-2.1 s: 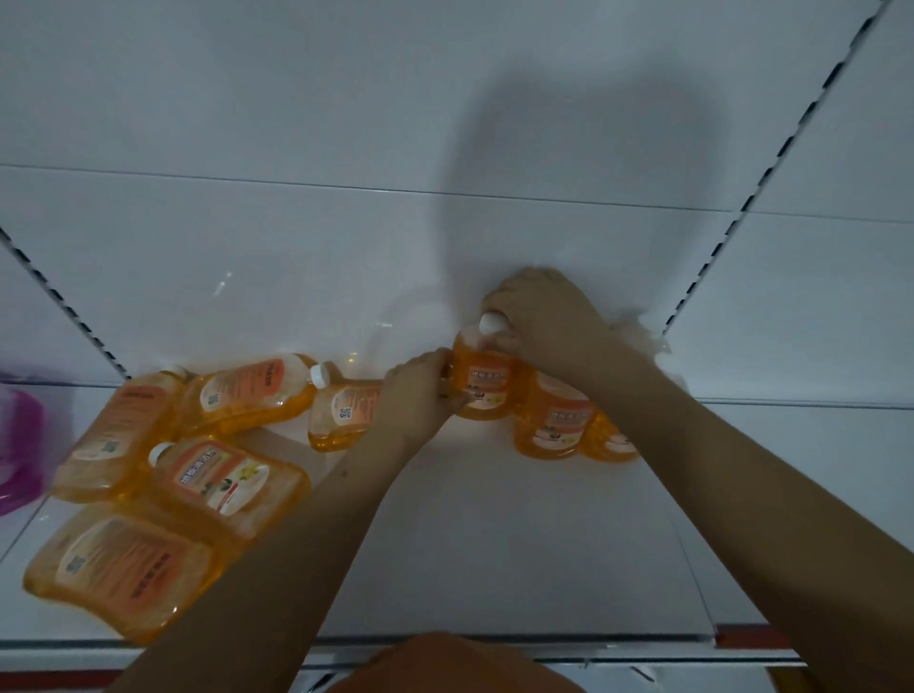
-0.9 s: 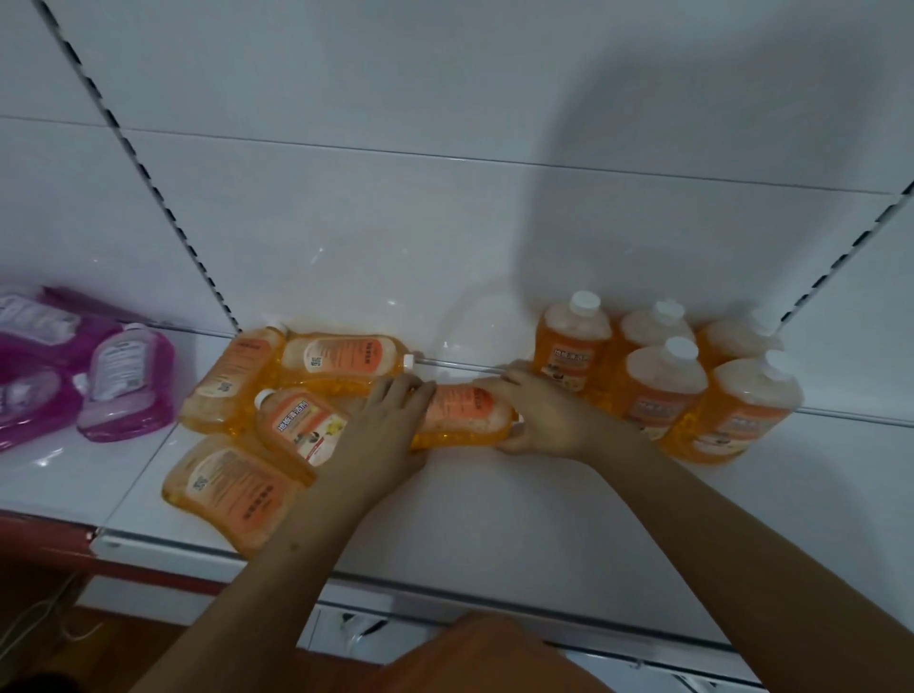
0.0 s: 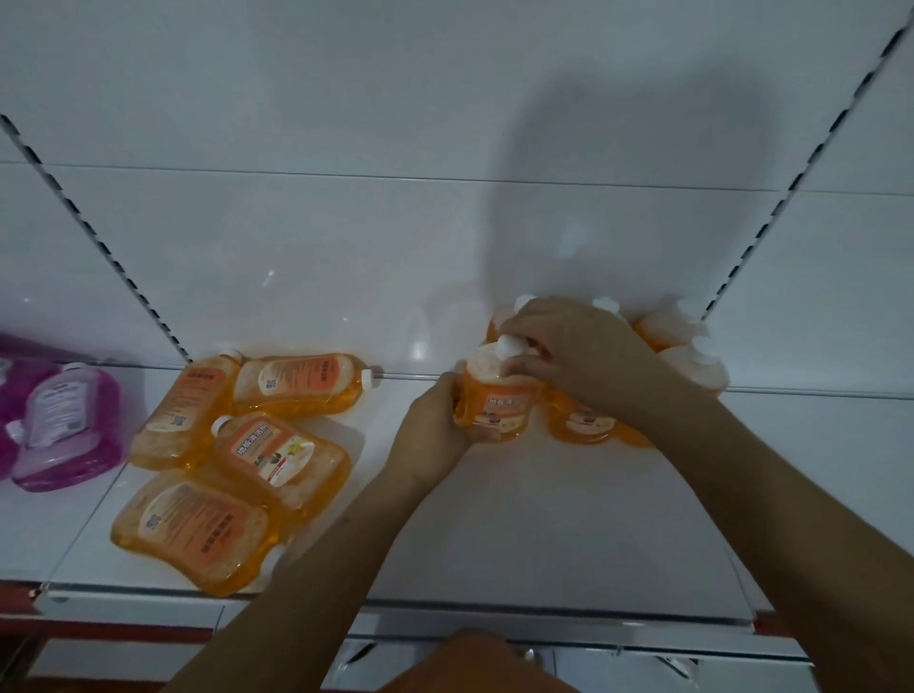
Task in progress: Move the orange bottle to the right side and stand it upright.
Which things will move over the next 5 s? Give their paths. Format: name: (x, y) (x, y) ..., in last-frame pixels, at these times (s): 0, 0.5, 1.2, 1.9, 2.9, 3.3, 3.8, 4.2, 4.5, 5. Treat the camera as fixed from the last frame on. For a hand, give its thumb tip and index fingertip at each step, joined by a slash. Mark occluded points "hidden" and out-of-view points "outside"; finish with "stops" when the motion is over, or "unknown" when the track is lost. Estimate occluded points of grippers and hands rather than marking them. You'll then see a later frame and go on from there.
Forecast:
orange bottle with white cap: (498, 393) (519, 391) (460, 389) stops
orange bottle with white cap: (197, 532) (197, 532) (197, 532) (176, 526) (288, 413) (400, 369) (441, 350) (408, 342) stops
left hand: (501, 432)/(483, 387) (508, 416)/(491, 377) (143, 549)/(143, 492) (155, 555)/(183, 475) (302, 451)/(304, 418) (415, 403)/(415, 384) (451, 380)/(436, 358) (382, 391)/(388, 365) (268, 483)/(285, 416) (247, 496)/(260, 426)
right hand: (499, 362)/(499, 337) (513, 345)/(510, 314) (162, 486)/(155, 440) (174, 598)/(203, 483) (295, 349)/(318, 324) (417, 329)/(412, 308) (456, 312)/(455, 299) (423, 295)/(417, 268) (315, 395)/(311, 362) (282, 499)/(297, 421)

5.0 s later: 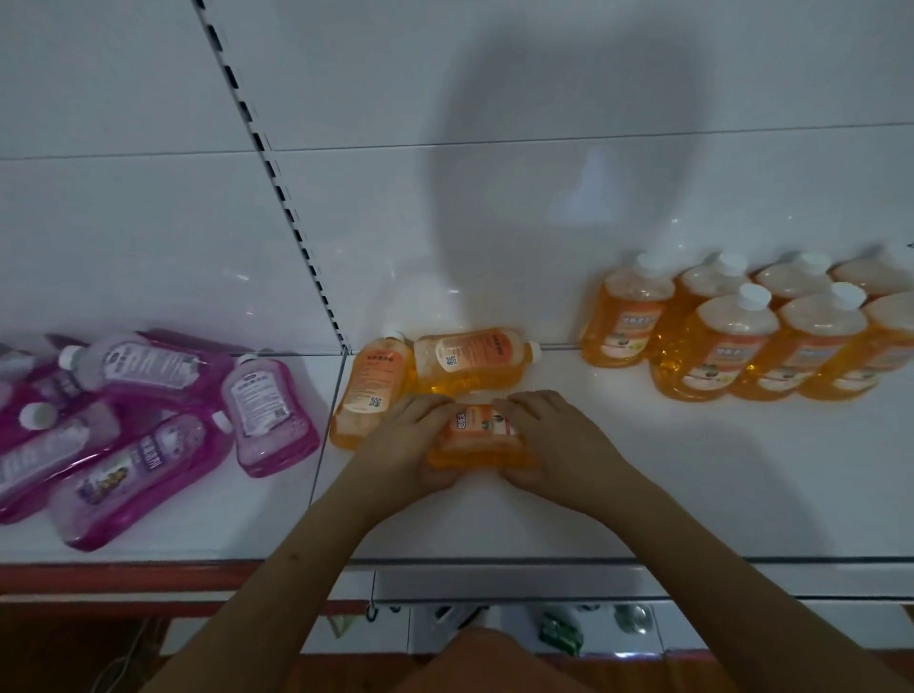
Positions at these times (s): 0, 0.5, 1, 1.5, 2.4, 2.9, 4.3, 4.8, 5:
orange bottle with white cap: (478, 434) (478, 429) (534, 418) (576, 404) (632, 360) stops
orange bottle with white cap: (373, 389) (373, 389) (373, 389) (373, 389) (373, 389) (377, 395) (566, 286) (556, 320) (544, 303)
orange bottle with white cap: (473, 357) (473, 357) (473, 357) (473, 357) (473, 357) (473, 357) (482, 358) (469, 376) (467, 384)
left hand: (463, 470)/(461, 402) (426, 424)/(413, 421) (515, 402)/(510, 371) (571, 454)/(559, 414) (528, 410)/(523, 386) (399, 421)/(361, 397) (482, 396)/(468, 344) (457, 423)/(454, 346) (459, 422)/(456, 372)
right hand: (498, 470)/(494, 395) (487, 471)/(509, 397) (539, 381)/(534, 324) (587, 357)/(585, 349) (610, 274)/(607, 248) (399, 366)/(394, 333) (563, 238)/(570, 221) (555, 280)/(557, 251) (512, 304)/(506, 278)

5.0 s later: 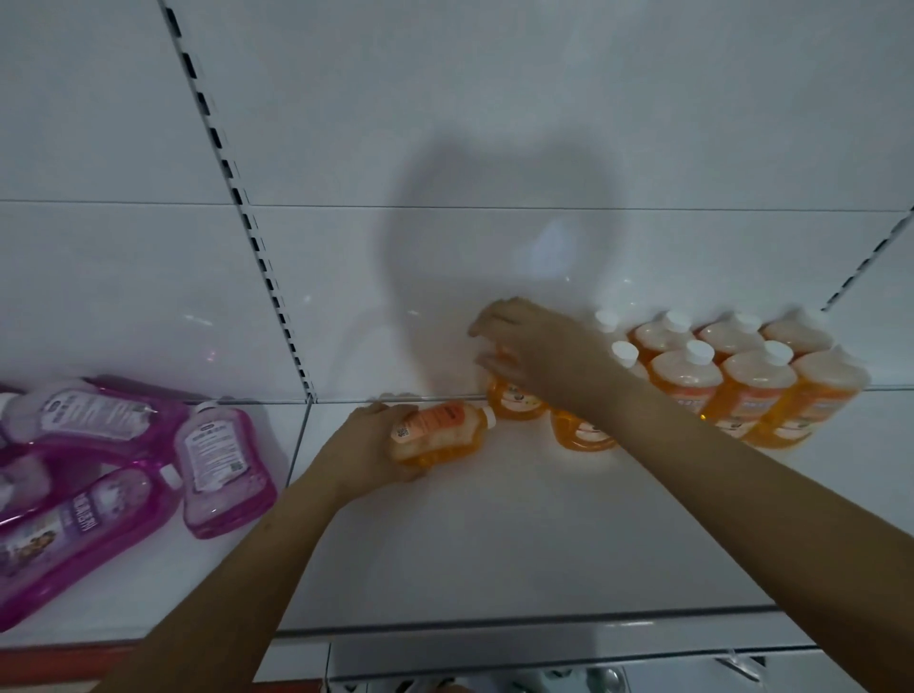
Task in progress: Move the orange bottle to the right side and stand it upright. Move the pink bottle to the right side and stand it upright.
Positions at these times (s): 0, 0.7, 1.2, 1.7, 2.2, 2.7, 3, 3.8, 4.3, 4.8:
orange bottle with white cap: (436, 433) (486, 410) (528, 403) stops
pink bottle with white cap: (223, 467) (223, 467) (223, 467) (223, 467) (223, 467) (213, 472) (200, 477) (156, 412) (206, 371) (111, 351)
left hand: (427, 473)/(424, 421) (483, 452)/(474, 418) (522, 432)/(508, 431) (525, 443)/(504, 417) (262, 514)/(246, 496) (187, 517)/(191, 495) (189, 512)/(203, 494) (217, 452)/(210, 427) (250, 408)/(243, 377) (140, 418)/(143, 414)
right hand: (481, 355)/(475, 330) (507, 407)/(494, 368) (537, 370)/(528, 342) (526, 364)/(519, 324) (267, 374)/(269, 347) (154, 449)/(210, 421) (155, 454)/(221, 426) (179, 374)/(208, 339) (235, 377)/(246, 331) (213, 337)/(225, 298)

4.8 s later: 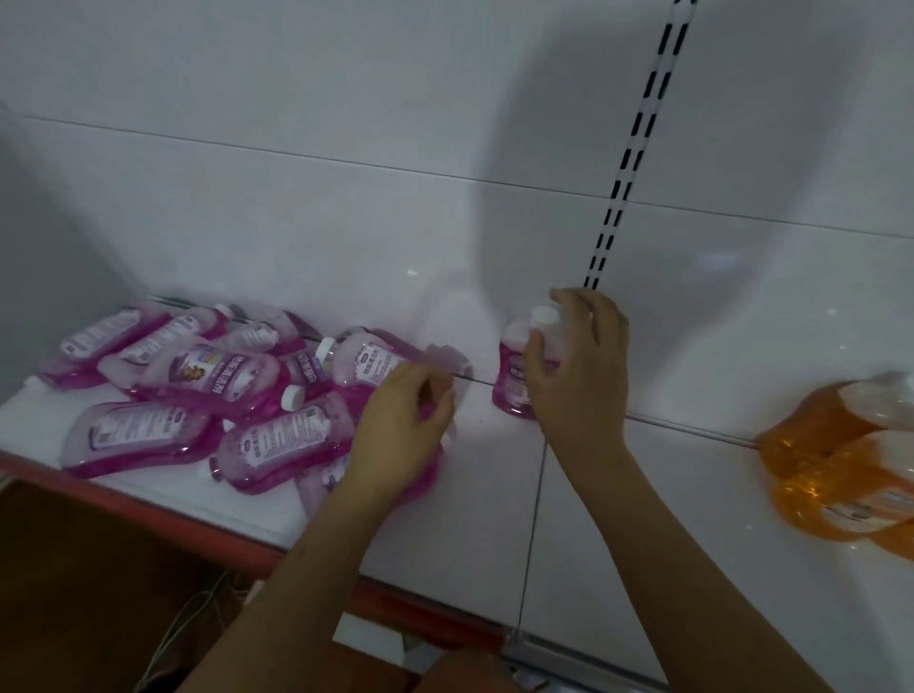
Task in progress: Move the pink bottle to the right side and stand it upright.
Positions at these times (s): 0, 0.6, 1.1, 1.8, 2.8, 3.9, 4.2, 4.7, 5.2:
pink bottle with white cap: (331, 480) (378, 475) (418, 458) (513, 396) (506, 407) stops
pink bottle with white cap: (371, 364) (371, 364) (371, 364) (371, 364) (375, 378) (434, 339) (454, 350) (406, 356) (406, 356)
left hand: (447, 395)/(450, 391) (368, 515)/(320, 447) (418, 515)/(396, 453) (507, 412)/(496, 363) (414, 447)/(418, 424) (451, 380)/(429, 345) (456, 376)/(454, 362) (325, 431)/(329, 409) (174, 404)/(134, 376)
right hand: (539, 333)/(558, 296) (419, 428)/(420, 439) (447, 398)/(442, 394) (521, 356)/(511, 338) (358, 413)/(356, 332) (452, 288)/(458, 273) (462, 302)/(463, 285) (351, 314)/(356, 290) (274, 401)/(290, 397)

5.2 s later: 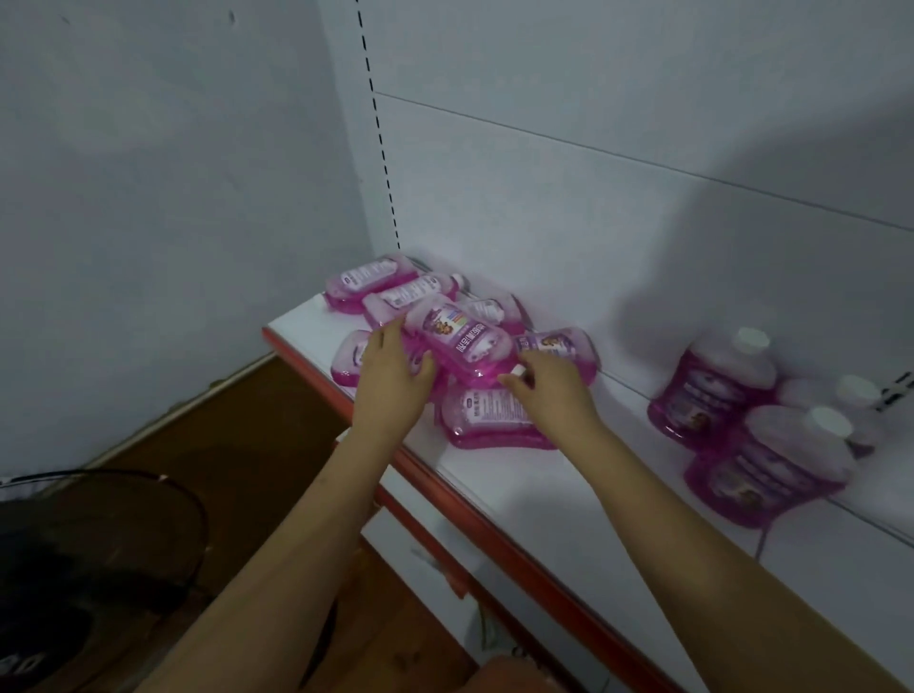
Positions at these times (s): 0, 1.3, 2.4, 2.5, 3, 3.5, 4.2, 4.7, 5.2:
pink bottle with white cap: (463, 340) (666, 409) stops
pink bottle with white cap: (493, 414) (493, 414) (475, 417) (481, 417) (560, 386) (586, 350) (638, 329) (630, 350) (645, 331)
pink bottle with white cap: (557, 350) (557, 350) (557, 350) (557, 350) (557, 350) (557, 350) (557, 350) (557, 350) (503, 364)
left hand: (431, 349)/(406, 317) (654, 438)/(643, 409) (434, 430)/(441, 404) (438, 433)/(443, 411) (524, 434)/(522, 391) (599, 393)/(577, 360) (625, 353)/(609, 333) (566, 373)/(572, 350) (490, 414)/(501, 404)
right hand: (501, 374)/(511, 374) (728, 373)/(677, 350) (473, 438)/(471, 391) (451, 461)/(463, 399) (541, 382)/(565, 341) (580, 342)/(592, 302) (640, 291)/(652, 285) (649, 304)/(650, 283) (497, 388)/(489, 335)

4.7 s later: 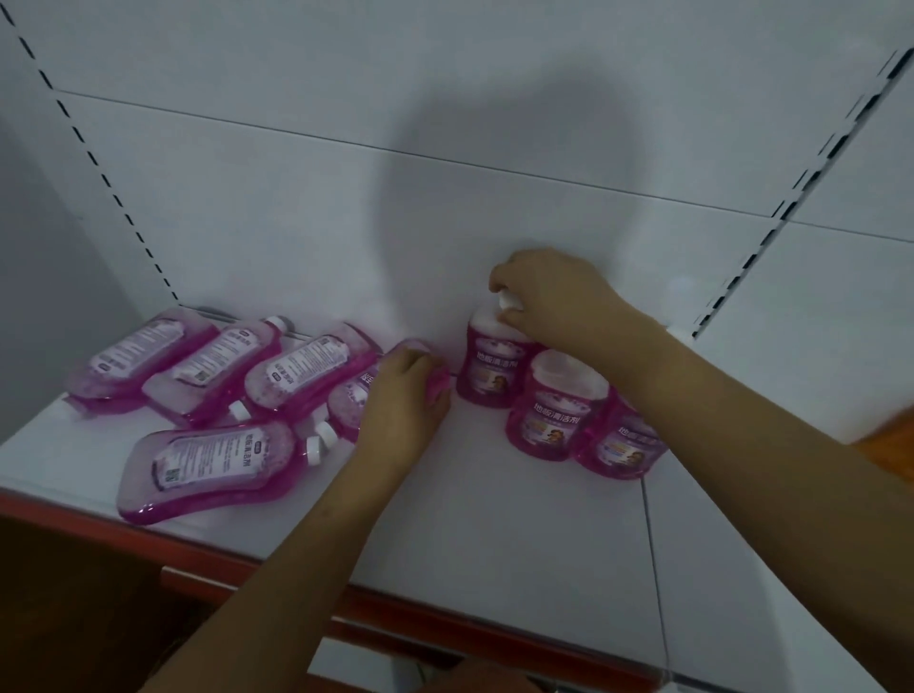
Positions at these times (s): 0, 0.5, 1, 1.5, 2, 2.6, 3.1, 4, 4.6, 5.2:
pink bottle with white cap: (497, 354) (505, 332) stops
pink bottle with white cap: (366, 396) (361, 409) (358, 415) (390, 371) (465, 378) (482, 381) stops
pink bottle with white cap: (214, 467) (214, 467) (214, 467) (214, 467) (214, 467) (214, 467) (232, 463) (328, 330) (421, 332) (417, 299)
left hand: (440, 395)/(438, 368) (374, 473)/(383, 457) (380, 464)/(380, 451) (400, 418)/(382, 393) (472, 425)/(451, 389) (415, 444)/(407, 413) (223, 501)/(196, 435) (327, 389)/(332, 349) (412, 361)/(402, 341) (229, 420)/(224, 406)
right hand: (502, 305)/(494, 283) (373, 441)/(341, 381) (371, 451)/(344, 390) (369, 332)/(407, 312) (463, 331)/(465, 318) (407, 307)/(408, 279) (274, 462)/(279, 414) (356, 279)/(354, 252) (425, 293)/(437, 276) (311, 336)/(306, 301)

